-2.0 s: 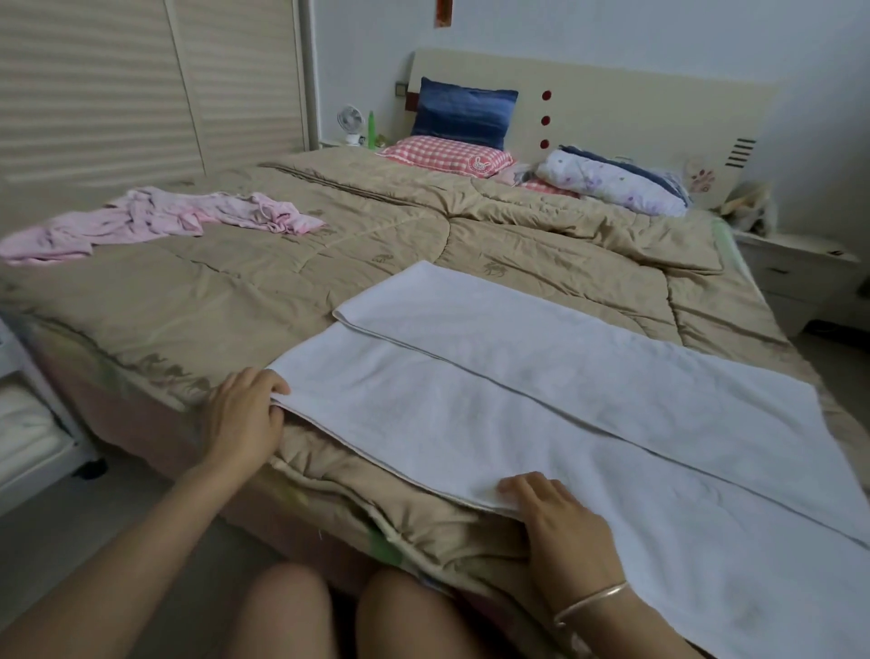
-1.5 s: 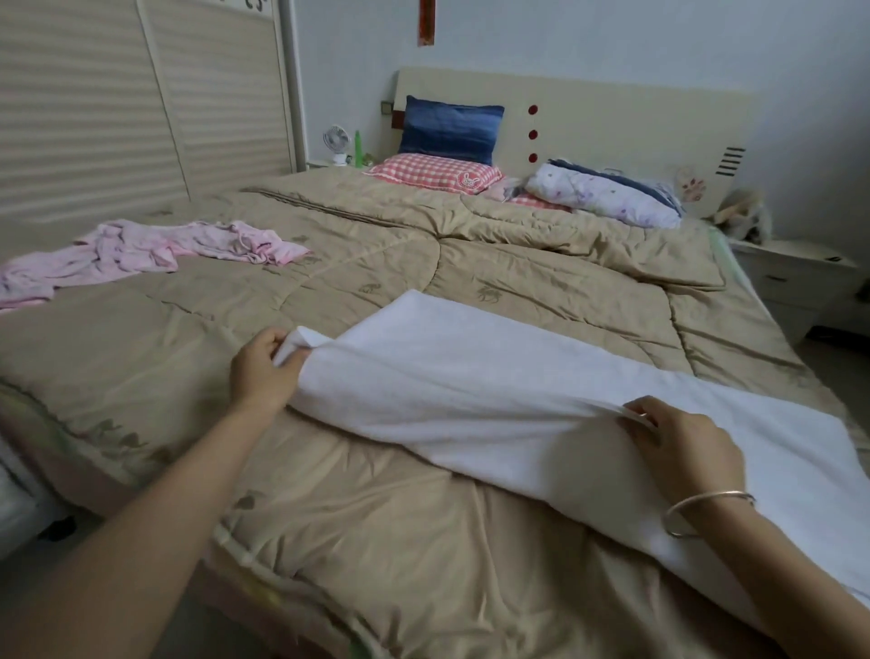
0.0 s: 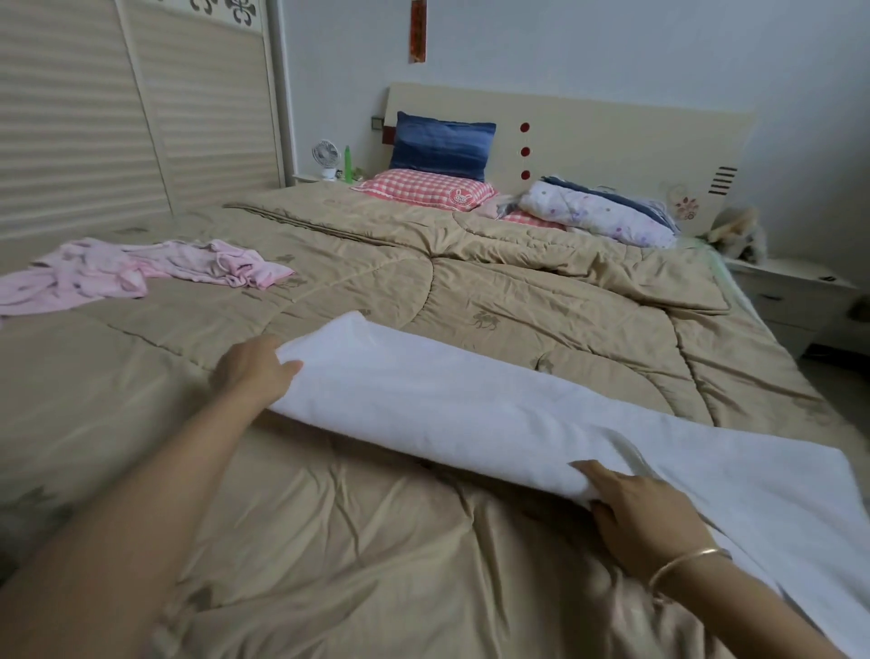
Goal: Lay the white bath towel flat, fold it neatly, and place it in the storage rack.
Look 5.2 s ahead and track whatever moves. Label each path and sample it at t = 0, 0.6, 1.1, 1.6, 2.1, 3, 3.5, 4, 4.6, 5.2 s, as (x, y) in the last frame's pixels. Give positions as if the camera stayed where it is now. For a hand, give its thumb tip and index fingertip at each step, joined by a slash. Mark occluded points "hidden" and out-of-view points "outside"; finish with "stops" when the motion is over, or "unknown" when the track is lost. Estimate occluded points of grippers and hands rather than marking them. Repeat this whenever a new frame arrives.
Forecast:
white bath towel: (564, 435) (478, 515) (476, 513) (509, 526) (507, 532) (436, 472) (416, 495) (402, 503) (376, 475) (423, 497)
left hand: (299, 358)/(274, 345) (414, 478)/(399, 435) (609, 535)/(604, 487) (738, 576)/(730, 524) (859, 628)/(770, 525) (407, 458)/(438, 475) (460, 449)/(424, 483) (419, 467)/(406, 466) (173, 457)/(121, 480) (373, 389)/(366, 390)
right hand: (585, 484)/(563, 445) (534, 631)/(562, 557) (776, 588)/(768, 564) (842, 582)/(863, 639) (843, 601)/(854, 640) (500, 462)/(509, 435) (480, 505)/(473, 467) (427, 503)/(437, 454) (369, 523)/(401, 449) (453, 427)/(451, 414)

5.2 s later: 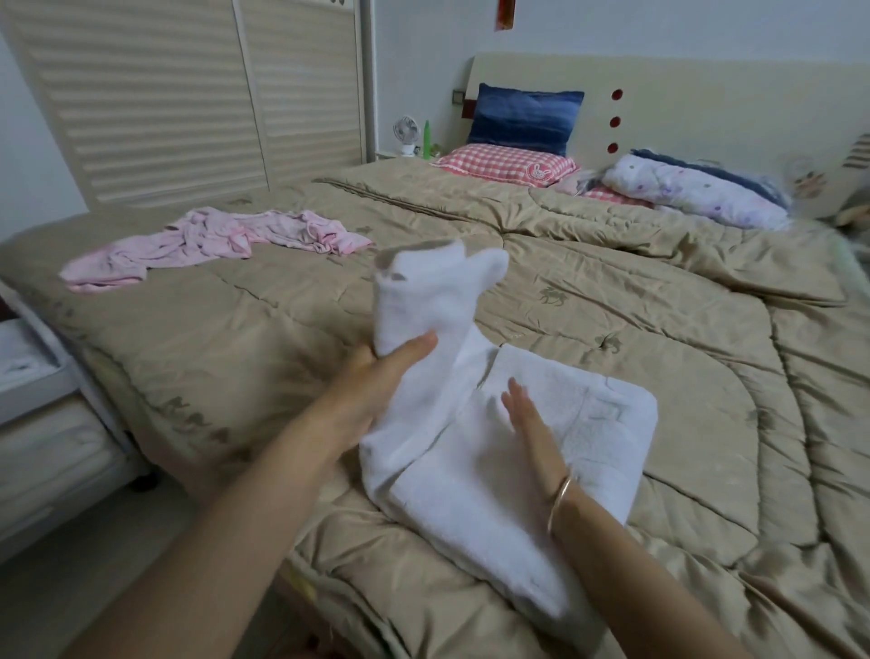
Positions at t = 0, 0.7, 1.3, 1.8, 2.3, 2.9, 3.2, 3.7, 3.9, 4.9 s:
white bath towel: (476, 435) (558, 456) (554, 484) (526, 505) (498, 502) (505, 510) (416, 534) outside outside outside
left hand: (439, 336)/(432, 338) (576, 573)/(585, 490) (459, 459)/(408, 448) (427, 421)/(391, 371) (441, 454)/(400, 403) (396, 461)/(393, 483) (296, 446)/(305, 455) outside outside outside
right hand: (509, 380)/(508, 374) (620, 419)/(625, 405) (606, 440)/(617, 464) (681, 455)/(685, 516) (513, 414)/(515, 385) (553, 440)/(584, 448) (501, 436)/(511, 450) (42, 451)/(100, 430) outside/(58, 407) outside

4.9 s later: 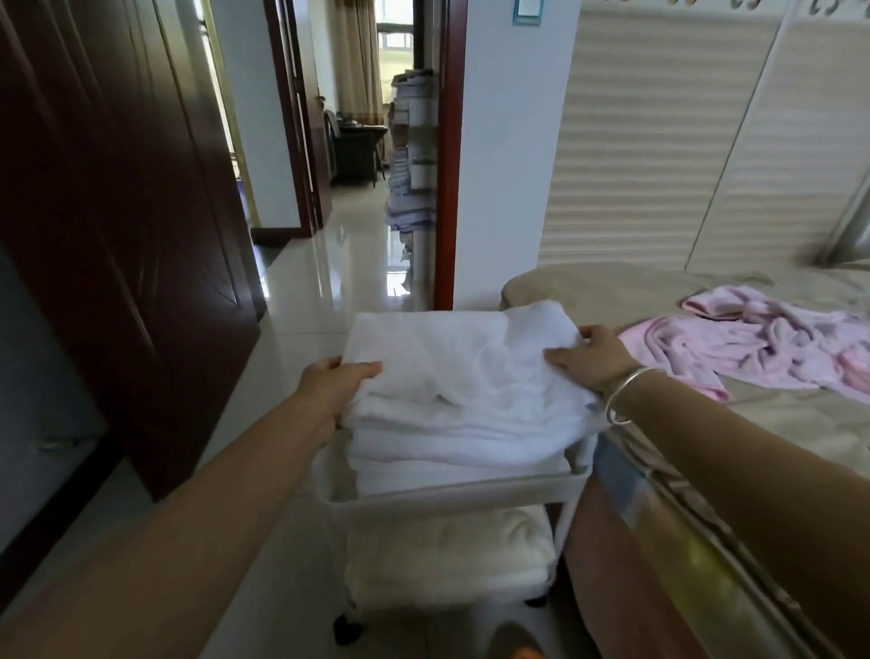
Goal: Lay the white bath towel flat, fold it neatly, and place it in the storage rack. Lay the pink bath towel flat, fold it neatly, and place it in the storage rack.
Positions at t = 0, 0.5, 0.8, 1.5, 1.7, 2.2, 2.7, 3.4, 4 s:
white bath towel: (465, 383) (447, 397) (443, 406) (466, 398) stops
pink patterned bath towel: (761, 340) (761, 340) (761, 340) (761, 340) (761, 340) (861, 344) outside outside outside
left hand: (389, 365)/(369, 362) (377, 395)/(334, 358) (440, 373)/(417, 341) (450, 348)/(470, 351) (562, 388)/(578, 391) (772, 356)/(701, 373) outside outside outside
right hand: (546, 348)/(572, 338) (527, 393)/(550, 354) (436, 373)/(446, 339) (572, 358)/(572, 340) (665, 380)/(689, 340) (829, 439)/(819, 441) unknown

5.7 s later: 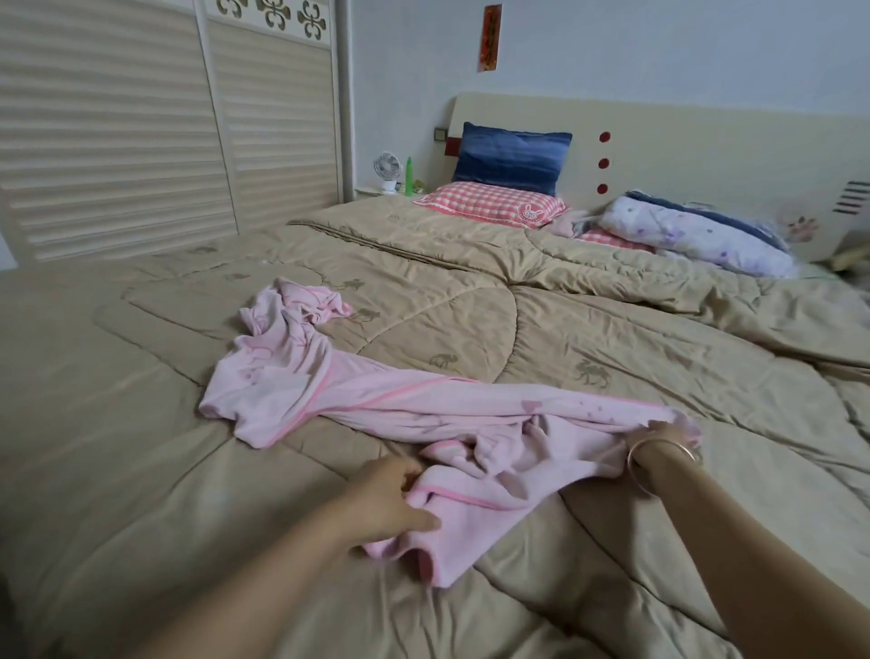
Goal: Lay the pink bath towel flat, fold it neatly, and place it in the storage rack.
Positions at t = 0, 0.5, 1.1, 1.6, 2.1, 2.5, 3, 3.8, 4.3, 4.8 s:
pink patterned bath towel: (408, 404) (520, 464) (704, 563) (655, 557) (641, 553) (599, 625) outside outside outside outside

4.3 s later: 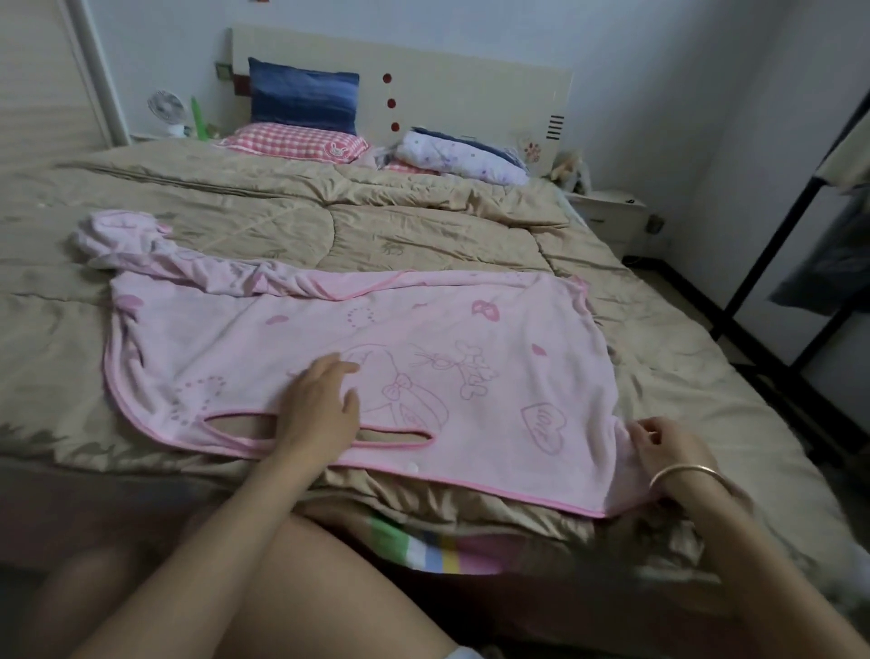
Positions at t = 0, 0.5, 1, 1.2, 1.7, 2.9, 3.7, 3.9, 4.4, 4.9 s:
pink patterned bath towel: (374, 360) (374, 361) (375, 362) (375, 362) (409, 338) (422, 340) (432, 304) (433, 308) (421, 321) (337, 310)
left hand: (349, 395)/(353, 371) (459, 421)/(445, 377) (427, 355)/(424, 347) (379, 322)/(379, 312) (376, 279)/(368, 283) (365, 250)/(366, 257) (401, 249)/(385, 209) (401, 262)/(384, 242) (392, 285)/(381, 291) (323, 313)/(321, 320)
right hand: (630, 430)/(628, 433) (687, 482)/(696, 478) (507, 356)/(516, 338) (514, 328)/(528, 334) (541, 274)/(549, 269) (537, 312)/(555, 314) (561, 250)/(561, 246) (536, 286)/(553, 269) (534, 286)/(543, 273) (344, 291)/(344, 313)

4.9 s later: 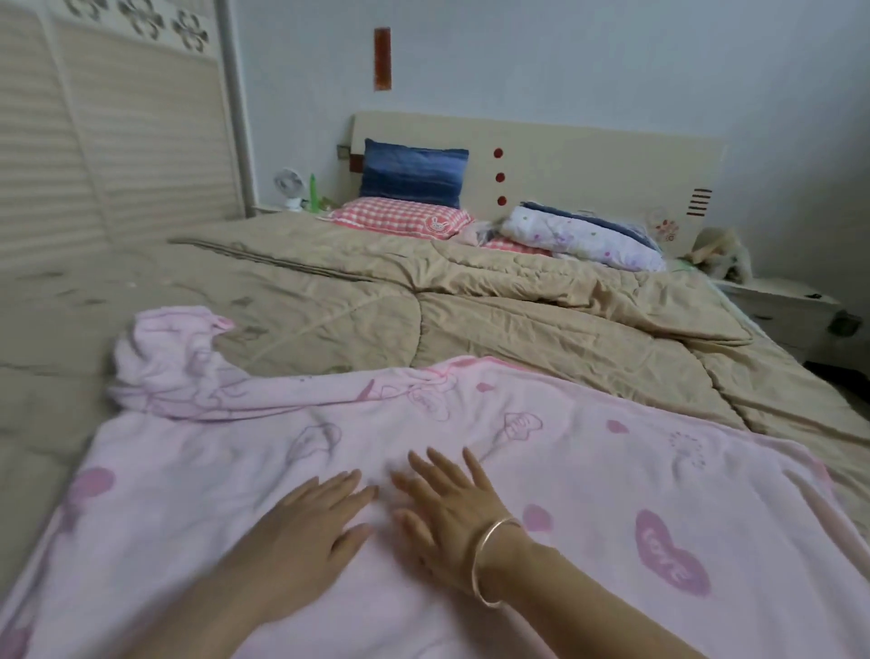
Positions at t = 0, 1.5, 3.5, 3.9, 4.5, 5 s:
pink patterned bath towel: (394, 510) (231, 428) (85, 435) (75, 436) (104, 398) (96, 398)
left hand: (369, 523)/(370, 511) (111, 401)/(131, 368) outside outside outside outside
right hand: (408, 488)/(406, 503) (177, 343)/(196, 345) (154, 344)/(172, 342) (160, 310)/(181, 303) (167, 297)/(169, 275) (104, 334)/(107, 311)

